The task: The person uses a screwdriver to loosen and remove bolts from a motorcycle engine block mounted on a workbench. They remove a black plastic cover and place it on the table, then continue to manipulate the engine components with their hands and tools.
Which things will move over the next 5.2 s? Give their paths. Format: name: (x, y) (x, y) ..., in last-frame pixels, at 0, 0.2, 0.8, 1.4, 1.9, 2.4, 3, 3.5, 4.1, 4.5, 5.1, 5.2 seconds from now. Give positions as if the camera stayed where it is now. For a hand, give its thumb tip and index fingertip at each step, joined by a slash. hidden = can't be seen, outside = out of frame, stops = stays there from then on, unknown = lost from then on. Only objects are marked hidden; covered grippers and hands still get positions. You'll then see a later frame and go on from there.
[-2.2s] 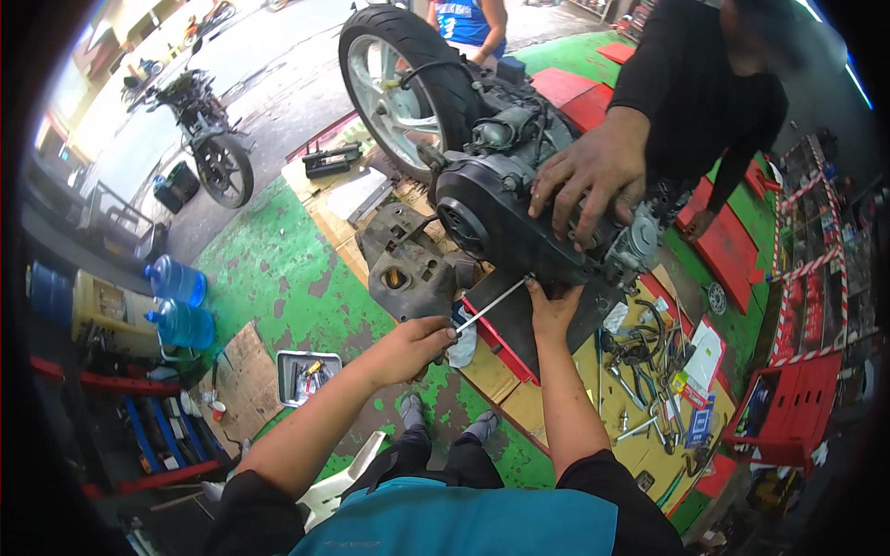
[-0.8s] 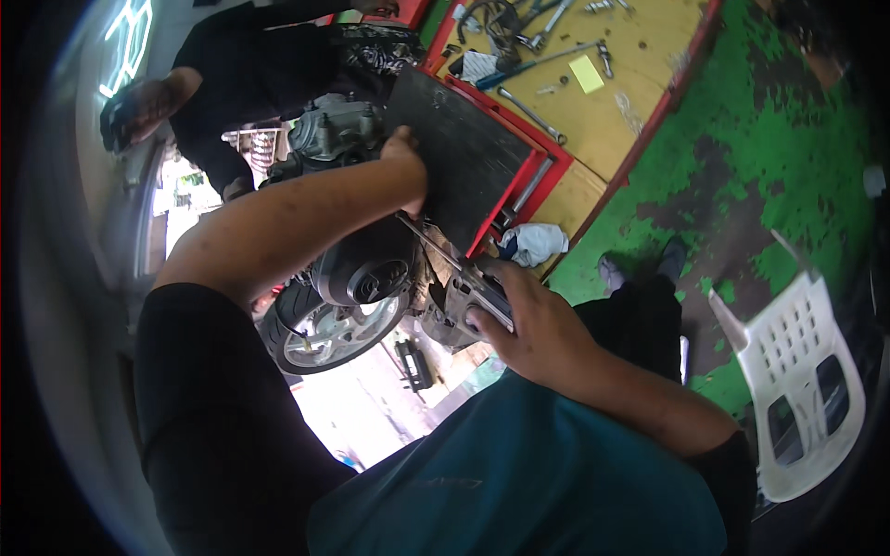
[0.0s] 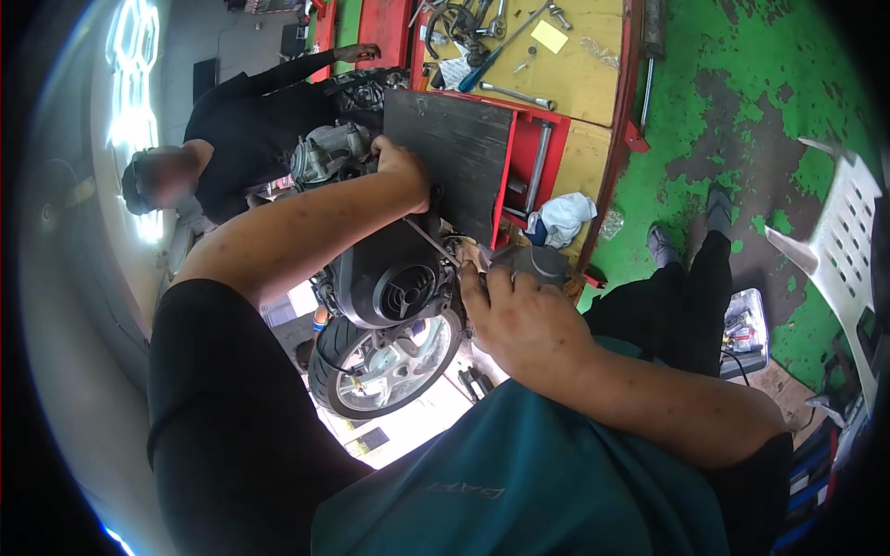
long screwdriver with dark handle: (451, 257) (451, 258) (447, 255) (444, 254) (455, 253) (466, 249) (476, 248) (482, 254) (489, 256) stops
left hand: (410, 199)/(404, 180) (410, 198)/(404, 179) (417, 206)/(405, 180) (416, 236)/(408, 201) (410, 217)/(412, 196) (301, 307)/(290, 299) (302, 208)/(311, 202) unknown
right hand: (499, 313)/(483, 268) (494, 311)/(480, 264) (484, 309)/(490, 260) (487, 305)/(470, 270) (506, 301)/(485, 266) (532, 297)/(495, 267) (520, 295)/(498, 263) (520, 308)/(506, 273) (520, 303)/(531, 277) (516, 305)/(525, 283) (522, 314)/(515, 279) (520, 313)/(510, 274)

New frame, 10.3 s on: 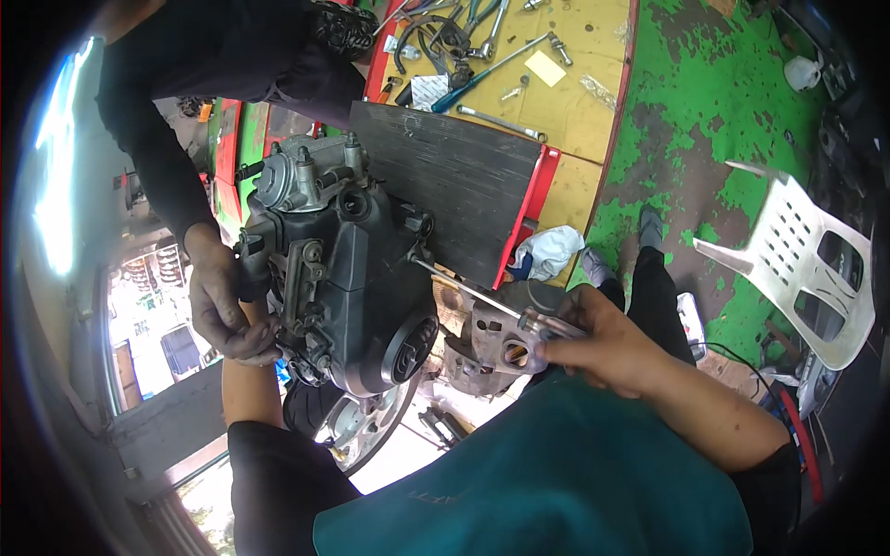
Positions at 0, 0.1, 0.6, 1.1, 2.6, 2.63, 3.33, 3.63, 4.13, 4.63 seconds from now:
long screwdriver with dark handle: (502, 307) (505, 310) (507, 301) (500, 292) (499, 305) (499, 306) (502, 295) (668, 178) (600, 127) (564, 105)
right hand: (536, 341)/(554, 324) (546, 350)/(558, 313) (559, 307)/(553, 320) (561, 338)/(561, 297) (546, 330)/(546, 309) (544, 336)/(545, 304) (544, 310)/(541, 311) (712, 197)/(705, 213) unknown

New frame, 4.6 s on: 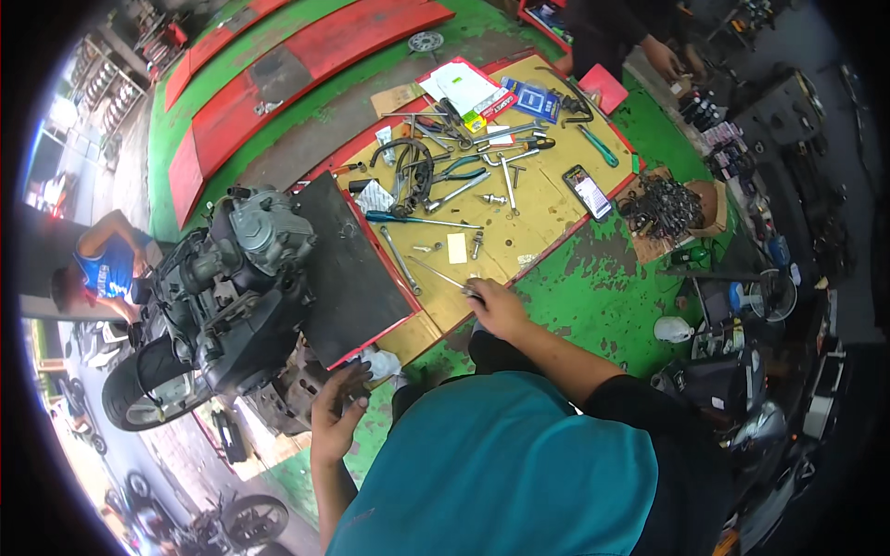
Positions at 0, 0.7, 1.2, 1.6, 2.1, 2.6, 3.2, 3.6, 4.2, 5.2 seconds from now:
long screwdriver with dark handle: (452, 282) (431, 277) stops
left hand: (364, 402)/(356, 366) (400, 399)/(382, 373) (412, 408)/(393, 390) (455, 373)/(436, 355) (474, 373)/(452, 365) (480, 371)/(457, 367) (338, 398)/(314, 395) (290, 442)/(271, 441) (289, 428)/(277, 421) (347, 432)/(330, 431)
right hand: (471, 300)/(472, 284) (540, 288)/(539, 276) (542, 251)/(542, 245) (513, 221)/(511, 215) (468, 226)/(463, 224) (458, 214)/(455, 209) (527, 194)/(523, 187) (563, 186)/(560, 182) (567, 215)/(560, 211) (563, 190)/(551, 190)

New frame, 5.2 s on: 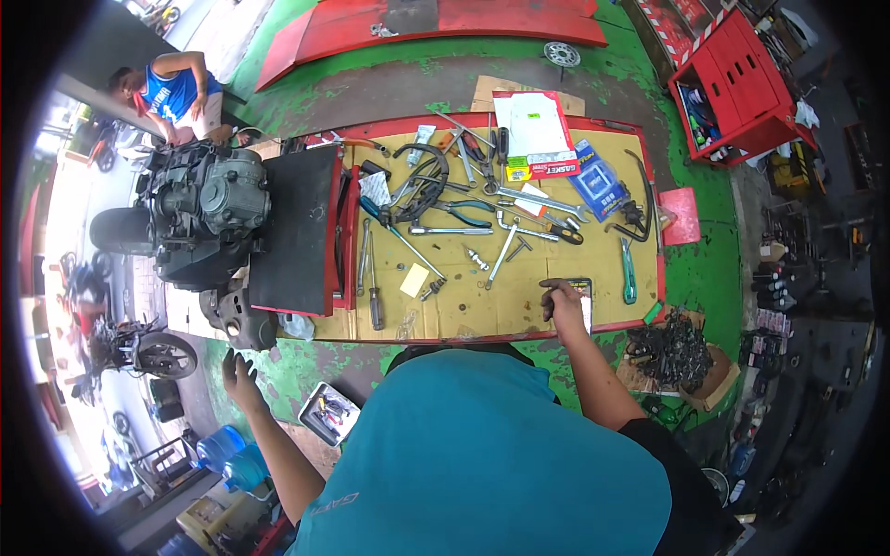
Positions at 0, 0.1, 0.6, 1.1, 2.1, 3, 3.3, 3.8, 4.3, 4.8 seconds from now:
ignition coil with curved hose and cable: (421, 186) (421, 186) (421, 186) (421, 186) (415, 191) (463, 232) (440, 240) (413, 229) (371, 187) (353, 241)
left hand: (239, 359)/(231, 348) (238, 362)/(229, 352) (228, 353)/(216, 343) (265, 355)/(251, 340) (294, 371)/(274, 352) (479, 263)/(483, 263) (458, 266)/(459, 262) (401, 265)/(403, 261) (420, 241)/(380, 209) (351, 294)/(312, 257)
right hand: (553, 293)/(541, 285) (543, 296)/(531, 289) (517, 290)/(521, 280) (489, 246)/(488, 241) (422, 192)/(429, 196) (463, 232)/(491, 234) (435, 241)/(458, 233) (388, 211)/(421, 212) (295, 186)/(354, 181) (319, 205)/(363, 208)

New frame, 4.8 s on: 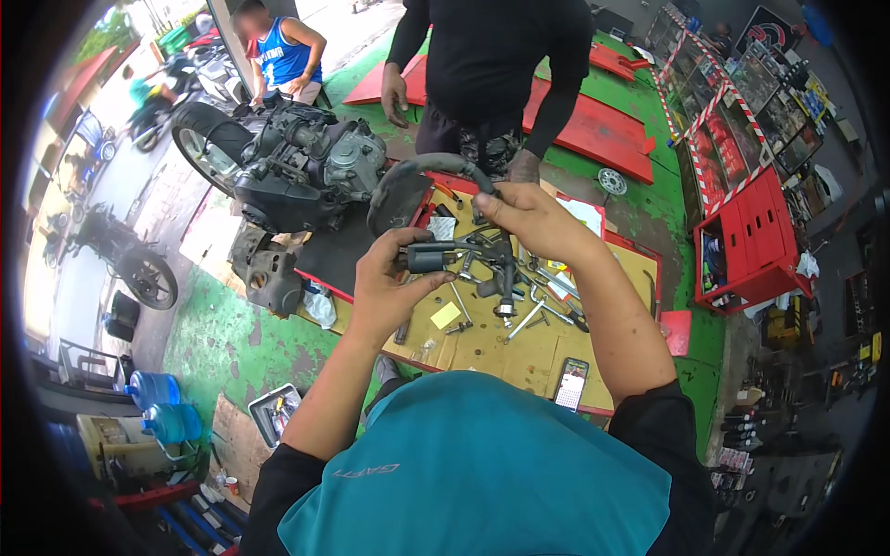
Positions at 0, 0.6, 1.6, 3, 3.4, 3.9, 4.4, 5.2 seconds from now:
ignition coil with curved hose and cable: (466, 236) (379, 224) (302, 180) (277, 149) (269, 152) (284, 148) (321, 171) (327, 196)
left hand: (443, 275)/(427, 235) (346, 247)/(320, 212) (282, 205)/(275, 173) (265, 174)/(254, 143) (259, 167)/(247, 139) (263, 158)/(252, 134) (301, 183)/(285, 159) (312, 203)/(301, 178)
right hand: (476, 195)/(485, 217) (361, 231)/(393, 210) (321, 178)/(343, 188) (286, 135)/(318, 146) (276, 136)/(305, 132) (308, 152)/(336, 136) (461, 306)/(463, 308) (515, 360)/(516, 350)

